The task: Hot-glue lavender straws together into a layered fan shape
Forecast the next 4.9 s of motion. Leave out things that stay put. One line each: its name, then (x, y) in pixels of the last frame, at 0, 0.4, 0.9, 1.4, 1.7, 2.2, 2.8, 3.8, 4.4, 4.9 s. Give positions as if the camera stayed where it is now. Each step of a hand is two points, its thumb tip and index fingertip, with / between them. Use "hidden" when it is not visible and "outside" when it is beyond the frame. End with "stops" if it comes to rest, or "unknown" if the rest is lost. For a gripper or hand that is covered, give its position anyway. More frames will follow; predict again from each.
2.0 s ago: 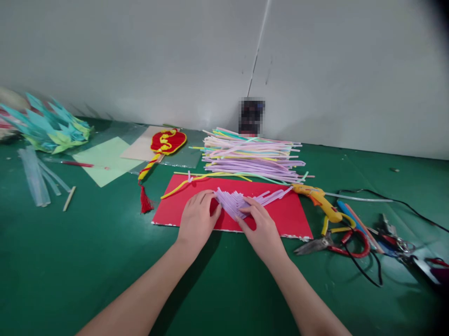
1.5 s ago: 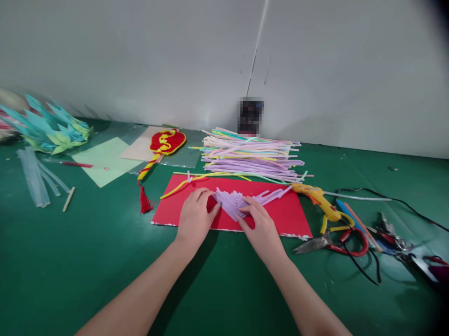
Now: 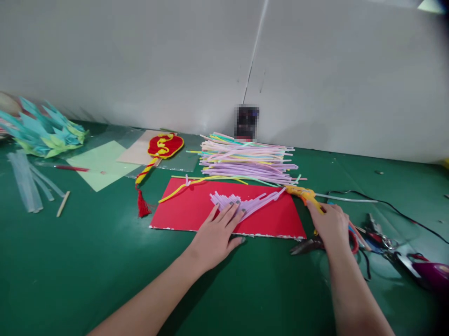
yellow hot glue gun: (309, 198) (319, 190) (310, 192) (288, 199) (286, 200) (285, 200) (284, 200) (271, 205) stops
left hand: (245, 238)/(246, 213) (244, 238)/(246, 213) (238, 225)/(240, 207) (233, 222)/(239, 220) (234, 223)/(239, 221) (232, 220)/(237, 220) (232, 220)/(237, 219) stops
right hand: (310, 202)/(312, 206) (325, 198)/(326, 200) (313, 204)/(310, 201) (282, 215)/(295, 207) (281, 216)/(293, 207) (280, 216)/(292, 207) (281, 216)/(292, 207) (276, 220)/(278, 206) stops

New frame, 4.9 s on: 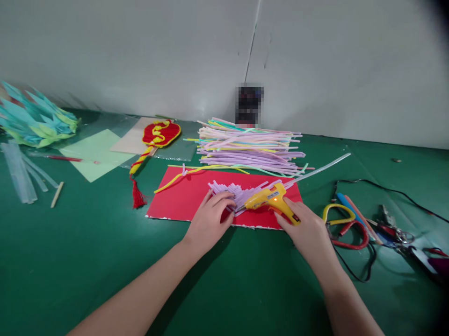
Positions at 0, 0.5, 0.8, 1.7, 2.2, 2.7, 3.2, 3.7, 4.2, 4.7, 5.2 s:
yellow hot glue gun: (272, 196) (273, 196) (275, 195) (282, 194) (287, 193) (290, 193) (286, 194) (291, 194) (294, 193) stops
right hand: (279, 212)/(280, 198) (281, 211)/(281, 199) (282, 211)/(283, 198) (288, 209)/(291, 197) (292, 209)/(296, 196) (295, 208)/(297, 196) (291, 208)/(295, 197) (296, 208)/(298, 195) (299, 207)/(302, 195) stops

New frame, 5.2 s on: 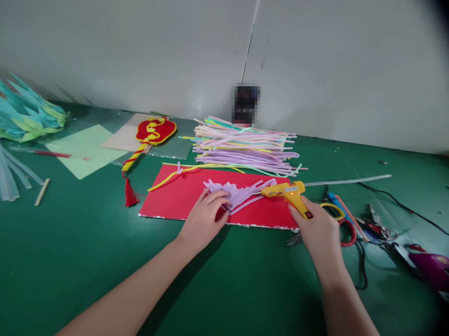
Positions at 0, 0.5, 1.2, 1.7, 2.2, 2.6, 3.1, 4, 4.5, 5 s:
yellow hot glue gun: (290, 192) (285, 193) (290, 192) (293, 192) (295, 192) (307, 190) (320, 194) stops
right hand: (293, 206)/(298, 196) (289, 206)/(293, 196) (293, 206)/(298, 196) (295, 206)/(300, 196) (296, 204)/(303, 195) (302, 201)/(311, 196) (311, 198)/(324, 200) (266, 202)/(260, 196) (264, 205)/(257, 197) (263, 206)/(257, 196)

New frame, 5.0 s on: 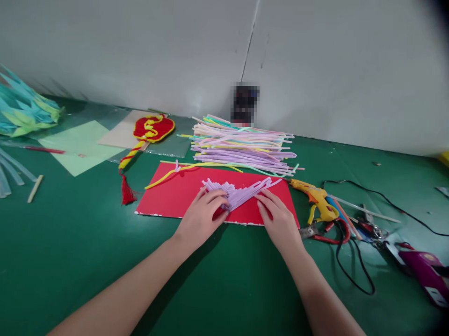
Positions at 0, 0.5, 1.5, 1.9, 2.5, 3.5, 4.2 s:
right hand: (261, 204)/(254, 195) (254, 216)/(248, 199) (250, 221)/(246, 202) (250, 222)/(245, 203) (250, 221)/(245, 203) (242, 226)/(234, 211) (244, 223)/(236, 209)

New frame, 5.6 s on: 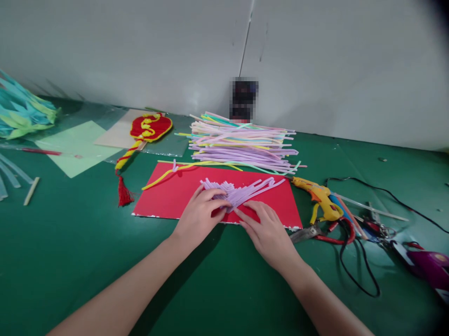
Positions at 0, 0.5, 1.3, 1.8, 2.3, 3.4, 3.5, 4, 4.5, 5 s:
left hand: (225, 208)/(232, 206) (225, 208)/(232, 206) (225, 207)/(231, 205) (225, 207)/(231, 205) (225, 208)/(231, 205) (248, 189)/(255, 188) (248, 189)/(254, 189) (249, 188)/(254, 189) (251, 195)/(254, 190) (249, 196)/(254, 190)
right hand: (244, 223)/(235, 210) (245, 223)/(234, 209) (242, 228)/(232, 214) (243, 226)/(233, 212) (246, 222)/(237, 207) (261, 212)/(257, 195) (261, 212)/(257, 195) (261, 212)/(258, 192) (261, 212)/(257, 193) (275, 193)/(270, 191)

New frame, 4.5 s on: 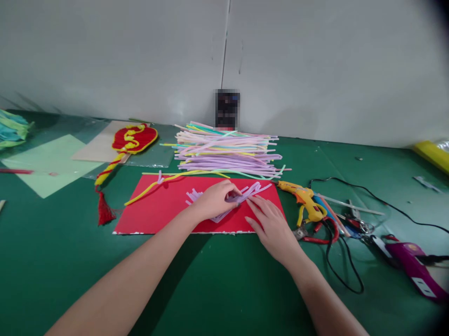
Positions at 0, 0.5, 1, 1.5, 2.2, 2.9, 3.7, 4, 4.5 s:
right hand: (248, 219)/(244, 200) (261, 199)/(257, 197) (252, 197)/(248, 197) (251, 196)/(248, 193) stops

